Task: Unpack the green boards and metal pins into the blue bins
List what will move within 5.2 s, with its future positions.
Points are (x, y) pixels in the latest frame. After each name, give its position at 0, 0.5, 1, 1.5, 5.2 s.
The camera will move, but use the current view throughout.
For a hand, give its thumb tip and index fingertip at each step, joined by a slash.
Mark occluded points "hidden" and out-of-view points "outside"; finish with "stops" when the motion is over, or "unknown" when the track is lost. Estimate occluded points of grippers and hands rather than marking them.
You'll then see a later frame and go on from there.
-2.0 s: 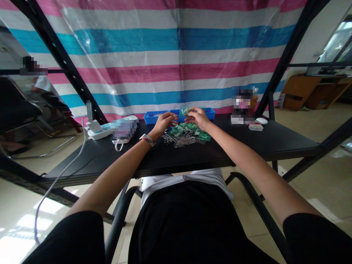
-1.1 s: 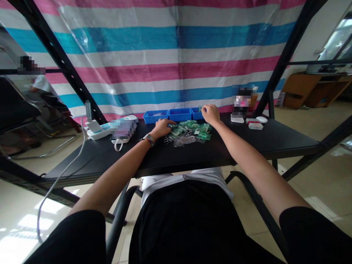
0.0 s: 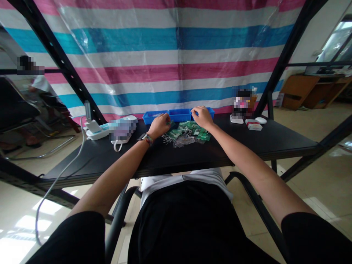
green board in clear bag: (172, 122) (177, 117) (178, 116) (177, 116) hidden
left hand: (170, 126)/(170, 123) (176, 118)/(171, 116) (178, 117)/(173, 115) (175, 111)/(177, 122) (343, 243)/(325, 242)
right hand: (193, 112)/(190, 115) (179, 117)/(180, 115) (178, 118)/(182, 116) (179, 116)/(181, 115) (192, 123)/(188, 121)

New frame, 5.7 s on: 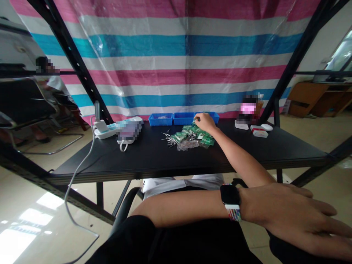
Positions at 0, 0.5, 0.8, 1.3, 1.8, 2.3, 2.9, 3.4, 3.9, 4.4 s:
green board in clear bag: (195, 123) (195, 121) (198, 123) (192, 118) (190, 115) (189, 116) (194, 112) (206, 113) hidden hidden
green board in clear bag: hidden hidden hidden hidden hidden hidden hidden (188, 128) (188, 128) (187, 115)
left hand: outside/(329, 263) outside (274, 169)/(275, 173) (193, 122)/(190, 115) (193, 119)/(187, 127) (190, 116)/(189, 120) (188, 118)/(187, 116) (187, 128)/(190, 125) (186, 129)/(187, 123) (190, 115)/(183, 116)
right hand: (197, 120)/(194, 120) (197, 118)/(194, 117) (196, 119)/(194, 117) (193, 116)/(194, 115) (190, 117)/(193, 116) (191, 118)/(191, 116) (196, 111)/(199, 112) (209, 114)/(206, 113) (198, 118)/(195, 117) (186, 118)/(191, 117)

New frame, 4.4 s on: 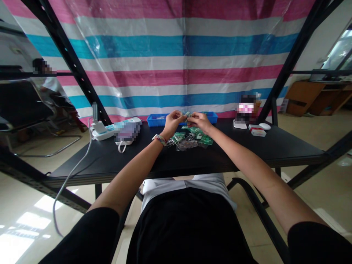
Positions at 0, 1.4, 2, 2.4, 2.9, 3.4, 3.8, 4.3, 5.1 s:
green board in clear bag: (185, 116) (188, 113) (210, 102) (205, 114) hidden hidden hidden hidden hidden
green board in clear bag: hidden hidden hidden (187, 130) (185, 126) (186, 117) (188, 117) (186, 116) (215, 105)
left hand: (188, 116)/(181, 117) (189, 116)/(189, 116) (187, 132)/(187, 130) (186, 131)/(186, 132) (183, 122)/(182, 123) (185, 115)/(182, 118) (182, 114)/(180, 124) (185, 118)/(186, 120) (189, 133)/(194, 130)
right hand: (185, 118)/(189, 118) (189, 114)/(192, 114) (213, 106)/(211, 102) (212, 114)/(205, 112) (192, 121)/(190, 122) (187, 118)/(190, 119) (188, 117)/(191, 118) (190, 117)/(188, 116) (214, 104)/(214, 106)

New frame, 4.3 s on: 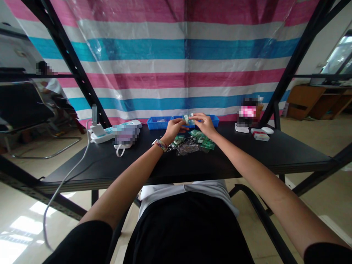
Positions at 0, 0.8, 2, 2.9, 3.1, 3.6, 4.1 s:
green board in clear bag: (187, 119) (217, 108) hidden hidden hidden hidden hidden
green board in clear bag: hidden (194, 134) (189, 132) (188, 123) (190, 122) (192, 123) (222, 103)
left hand: (186, 121)/(187, 123) (190, 136)/(196, 133) (187, 128)/(189, 130) (186, 116)/(188, 126) (189, 121)/(187, 124) (190, 122)/(189, 124) (200, 140)/(202, 138)
right hand: (191, 120)/(189, 118) (216, 106)/(216, 109) (198, 119)/(196, 121) (191, 122)/(191, 122) (193, 122)/(191, 119) (192, 122)/(195, 119) (217, 106)/(216, 104)

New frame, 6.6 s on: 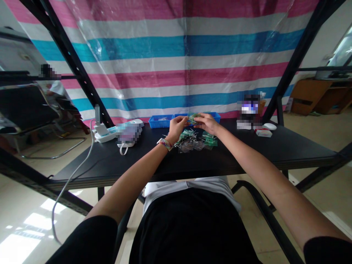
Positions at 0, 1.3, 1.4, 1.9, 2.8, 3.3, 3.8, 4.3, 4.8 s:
green board in clear bag: (192, 119) (191, 118) (192, 118) (196, 117) (208, 115) hidden hidden hidden hidden
green board in clear bag: hidden hidden hidden hidden hidden (186, 132) (187, 132) (188, 126) (189, 118)
left hand: (190, 115)/(188, 120) (189, 119)/(189, 121) (190, 120)/(189, 122) (187, 120)/(189, 122) (185, 132)/(187, 131) (184, 134)/(187, 128) (184, 134)/(185, 131) (184, 125)/(185, 121) (185, 115)/(182, 121)
right hand: (192, 119)/(194, 117) (193, 115)/(195, 113) (192, 116)/(196, 116) (197, 116)/(201, 116) (212, 114)/(209, 113) (208, 116)/(204, 116) (202, 120)/(198, 120) (194, 122)/(192, 122) (191, 119)/(194, 118)

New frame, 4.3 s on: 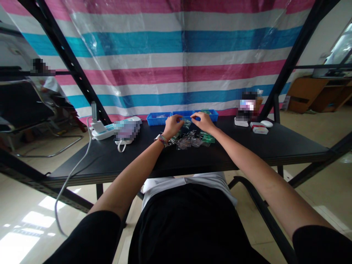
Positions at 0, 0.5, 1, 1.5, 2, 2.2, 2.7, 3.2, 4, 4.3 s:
green board in clear bag: (186, 123) (187, 115) (189, 117) (202, 107) (204, 113) hidden hidden hidden hidden hidden
small clear plastic bag: hidden hidden hidden hidden hidden hidden (192, 142) (193, 124) (187, 118) (186, 117)
left hand: (182, 122)/(183, 118) (183, 112)/(180, 118) (186, 116)/(185, 118) (180, 121)/(182, 120) (184, 125)/(183, 129) (185, 125)/(183, 130) (186, 124)/(183, 130) (188, 117)/(188, 126) (192, 116)/(186, 121) (186, 110)/(182, 119)
right hand: (192, 119)/(190, 119) (189, 117)/(191, 115) (192, 113)/(193, 112) (201, 103)/(203, 103) (205, 109)/(204, 112) (195, 120)/(196, 121) (198, 153)/(196, 147) (193, 121)/(196, 121) (186, 114)/(190, 116) (186, 115)/(190, 115)

